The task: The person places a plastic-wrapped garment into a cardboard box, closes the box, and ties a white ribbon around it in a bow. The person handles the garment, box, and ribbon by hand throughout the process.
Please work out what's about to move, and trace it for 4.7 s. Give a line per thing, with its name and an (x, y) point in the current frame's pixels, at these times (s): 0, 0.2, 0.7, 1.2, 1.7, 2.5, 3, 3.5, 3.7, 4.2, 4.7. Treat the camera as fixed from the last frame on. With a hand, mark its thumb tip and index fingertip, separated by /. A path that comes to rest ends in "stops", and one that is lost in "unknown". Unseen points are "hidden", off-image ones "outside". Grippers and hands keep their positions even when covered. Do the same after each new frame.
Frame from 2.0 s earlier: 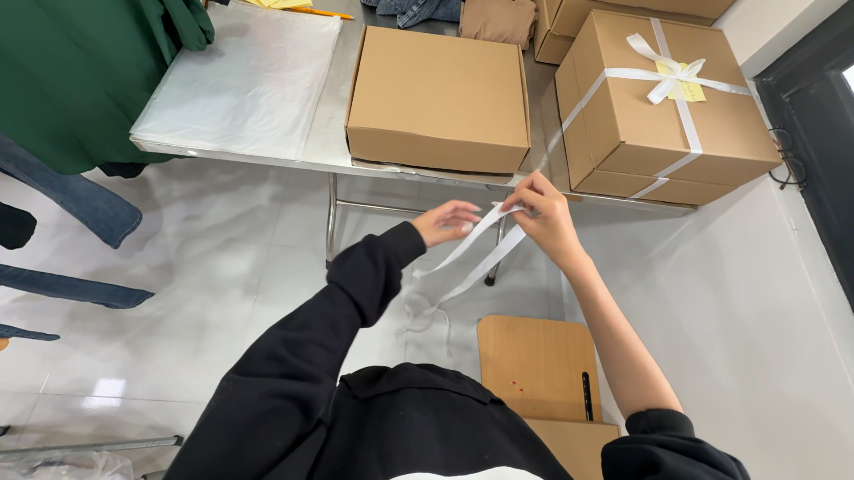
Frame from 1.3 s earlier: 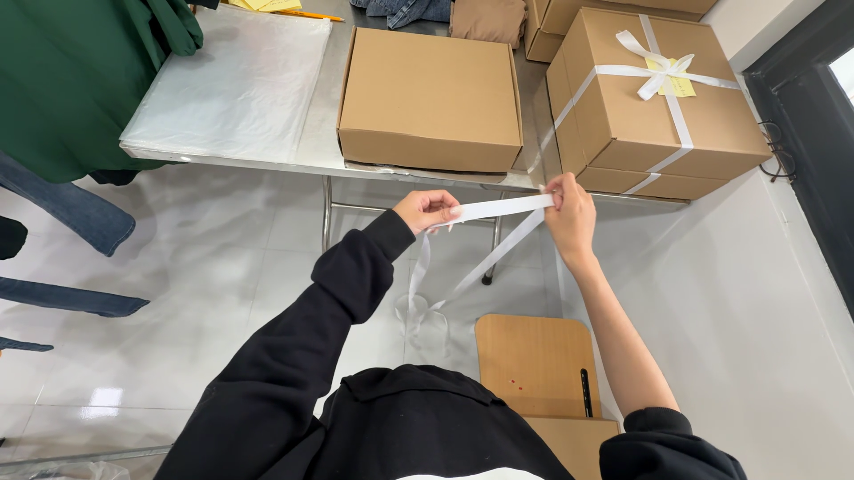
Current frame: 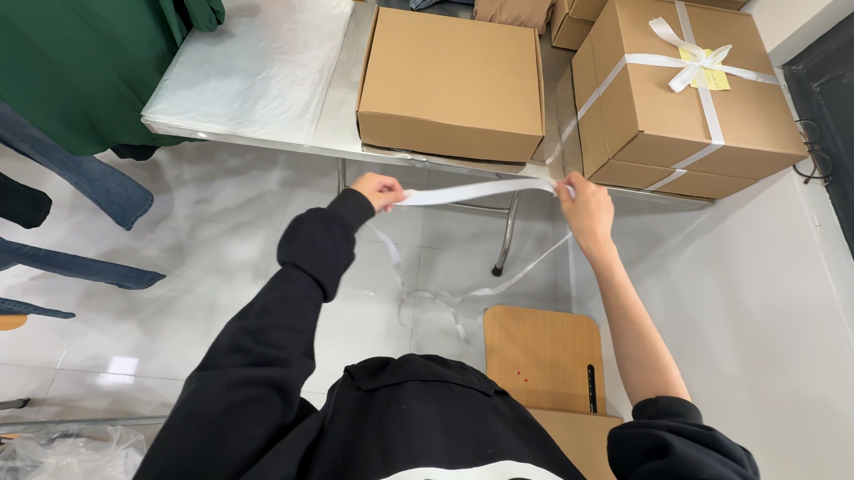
long white ribbon: (478, 191) (467, 193) (457, 162) (464, 190) (465, 188) (456, 94) (459, 80) (460, 75) (464, 81) (461, 106) (459, 103)
left hand: (407, 194)/(405, 199) (380, 188)/(380, 192) (322, 169)/(322, 175) (349, 173)/(349, 181) (338, 171)/(337, 182) (353, 75)/(347, 82) (363, 60)/(359, 69) (365, 63)/(363, 72) (374, 65)/(370, 75) (372, 92)/(369, 100) (371, 103)/(368, 109)
right hand: (558, 187)/(563, 191) (551, 193)/(558, 197) (593, 153)/(606, 161) (586, 162)/(586, 160) (591, 197)/(594, 203) (567, 105)/(565, 107) (556, 86)/(554, 91) (551, 77)/(556, 83) (558, 87)/(561, 95) (550, 135)/(549, 133) (547, 134)/(545, 135)

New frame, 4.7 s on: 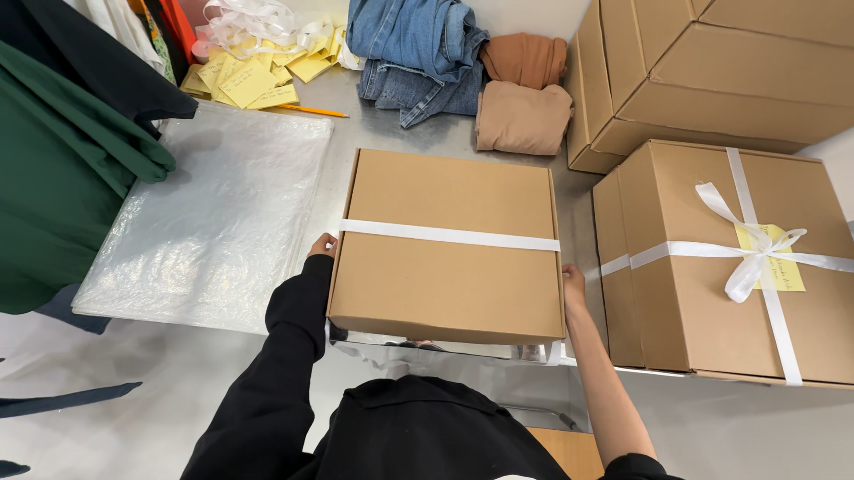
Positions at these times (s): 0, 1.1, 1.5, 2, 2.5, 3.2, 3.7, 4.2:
flat brown cardboard box: (448, 244) (463, 131) (463, 130) (465, 135) (464, 140) (464, 147) (466, 131) (460, 124)
long white ribbon: (448, 235) (393, 204) (442, 198) (454, 209) (446, 214) (443, 213) (447, 197) (458, 186)
left hand: (343, 237)/(341, 243) (379, 173)/(378, 170) (440, 185)/(443, 182) (451, 194)/(457, 196) (448, 203)/(454, 210) (454, 205)/(456, 202) (459, 185)/(453, 196) (456, 175)/(447, 189)
right hand: (555, 272)/(553, 270) (520, 197)/(521, 194) (476, 189)/(481, 184) (464, 195)/(466, 192) (461, 197)/(460, 196) (466, 195)/(461, 195) (451, 194)/(448, 196) (481, 207)/(485, 209)

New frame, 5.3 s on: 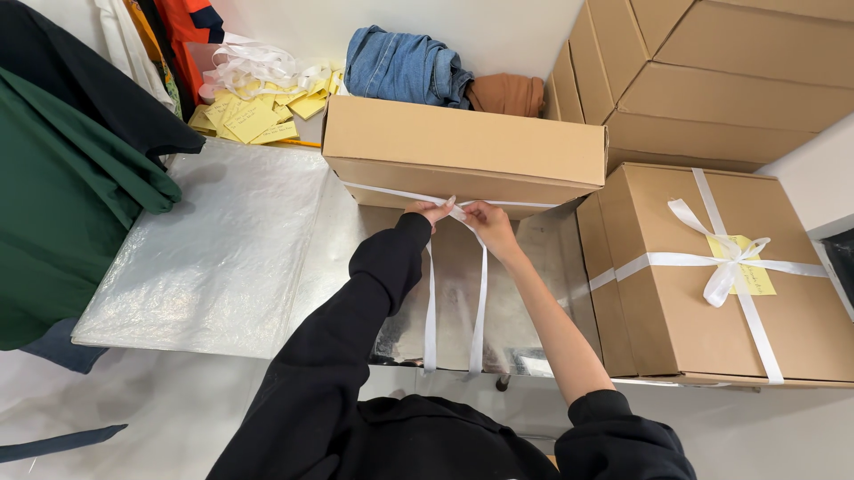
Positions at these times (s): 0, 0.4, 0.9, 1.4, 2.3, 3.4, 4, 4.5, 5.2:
long white ribbon: (454, 211) (454, 206) (457, 205) (455, 203) (456, 200) (448, 191) (475, 217) (474, 203) (474, 207)
left hand: (456, 203)/(448, 216) (450, 200)/(440, 207) (450, 199)/(438, 206) (431, 200)/(446, 206) (436, 201)/(439, 200) (440, 186)/(443, 179) (478, 182)/(494, 182) (484, 136)/(494, 136) (475, 130)/(473, 123)
right hand: (460, 218)/(460, 214) (465, 213)/(466, 209) (468, 208)/(464, 210) (468, 205)/(470, 204) (473, 197)/(472, 200) (475, 206)/(472, 207) (464, 217)/(461, 215) (458, 227)/(457, 226) (477, 242)/(474, 234)

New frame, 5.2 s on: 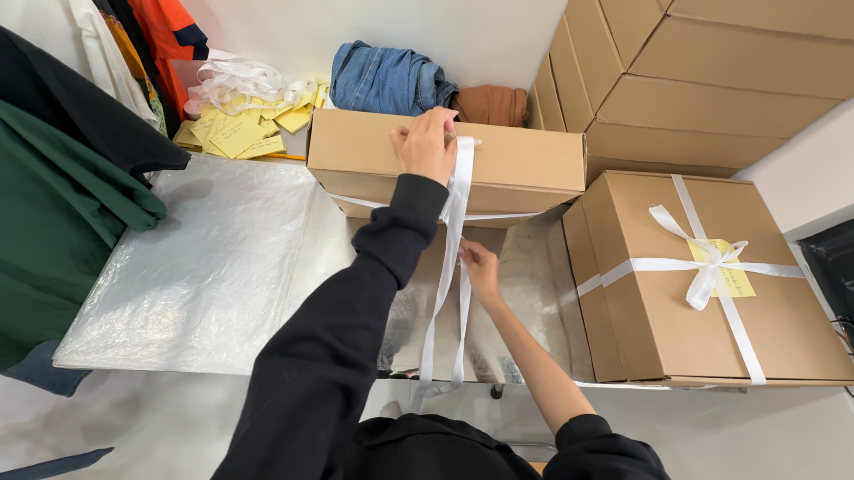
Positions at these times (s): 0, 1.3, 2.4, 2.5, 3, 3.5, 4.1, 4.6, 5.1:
flat brown cardboard box: (447, 167) (445, 165) (377, 141) (374, 148) (383, 218) (391, 230) (404, 263) (430, 258) (423, 247)
long white ribbon: (455, 213) (466, 216) (342, 188) (323, 199) (304, 192) (378, 231) (409, 306) (423, 257) (449, 262)
left hand: (452, 138)/(449, 132) (475, 151)/(466, 121) (320, 190)/(297, 99) (303, 204)/(281, 106) (301, 256)/(307, 159) (357, 282)/(388, 204) (394, 326)/(409, 277) (433, 343)/(436, 322) (436, 302)/(440, 280)
right hand: (460, 248)/(456, 241) (472, 254)/(466, 245) (509, 193)/(469, 212) (502, 181)/(466, 204) (500, 100)/(464, 128) (462, 101)/(421, 118) (434, 238)/(412, 227) (420, 270)/(404, 253) (446, 293)/(435, 291)

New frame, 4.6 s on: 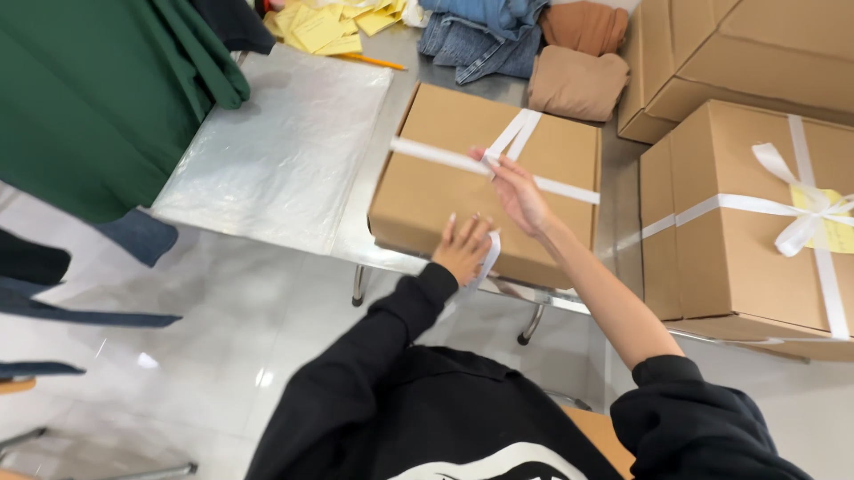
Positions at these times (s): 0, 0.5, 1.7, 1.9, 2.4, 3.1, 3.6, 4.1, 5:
flat brown cardboard box: (487, 184) (492, 165) stops
long white ribbon: (491, 163) (516, 173) (513, 167) (511, 169) (498, 166) (493, 165) (491, 164) (489, 159) (507, 147)
left hand: (481, 260)/(490, 237) (492, 218)/(500, 197) (510, 188)/(520, 171) (503, 189)/(515, 167) (501, 179)/(505, 173) (493, 180)/(501, 169) (489, 179)/(498, 169) (489, 181)/(500, 171) (489, 151)/(495, 149)
right hand: (491, 165)/(477, 148) (512, 195)/(501, 193) (488, 217)/(476, 223) (506, 215)/(491, 219) (630, 200)/(672, 171) (520, 121)/(513, 130) (515, 80)/(511, 83) (491, 94)/(509, 87) (509, 140)/(513, 139)

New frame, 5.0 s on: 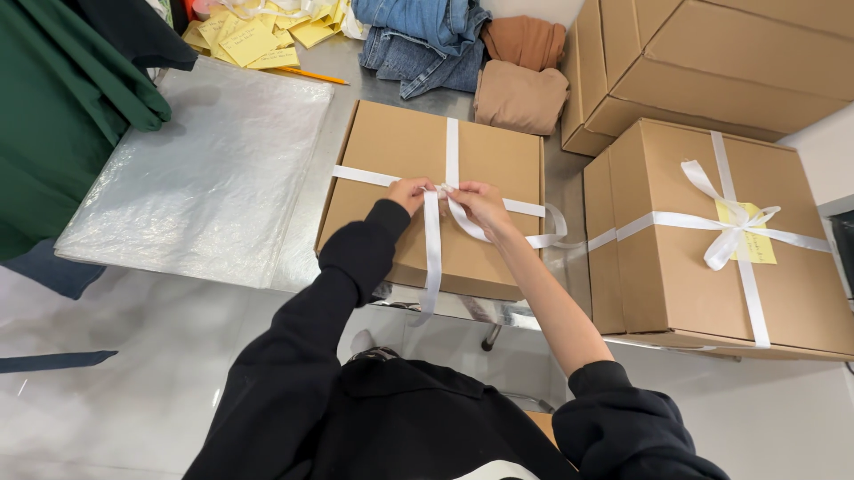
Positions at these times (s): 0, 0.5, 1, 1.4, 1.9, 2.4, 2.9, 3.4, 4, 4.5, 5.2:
long white ribbon: (446, 193) (449, 187) (447, 194) (446, 192) (447, 193) (446, 234) (447, 195) (455, 193) (456, 194) (451, 182) (450, 188)
left hand: (430, 195)/(435, 193) (442, 178)/(443, 188) (459, 165)/(456, 170) (453, 153)/(452, 154) (431, 134)/(433, 134) (552, 114)/(553, 105) (478, 115)/(473, 117) (458, 194)/(466, 166) (452, 178)/(449, 174) (313, 145)/(302, 162) (446, 157)/(445, 156)
right hand: (445, 191)/(450, 187) (450, 191)/(455, 191) (440, 198)/(445, 200) (445, 195)/(451, 198) (441, 195)/(446, 198) (441, 209)/(440, 209) (437, 198)/(440, 199) (449, 196)/(449, 199) (452, 197)/(451, 199) (450, 193)/(450, 193) (441, 195)/(444, 192)

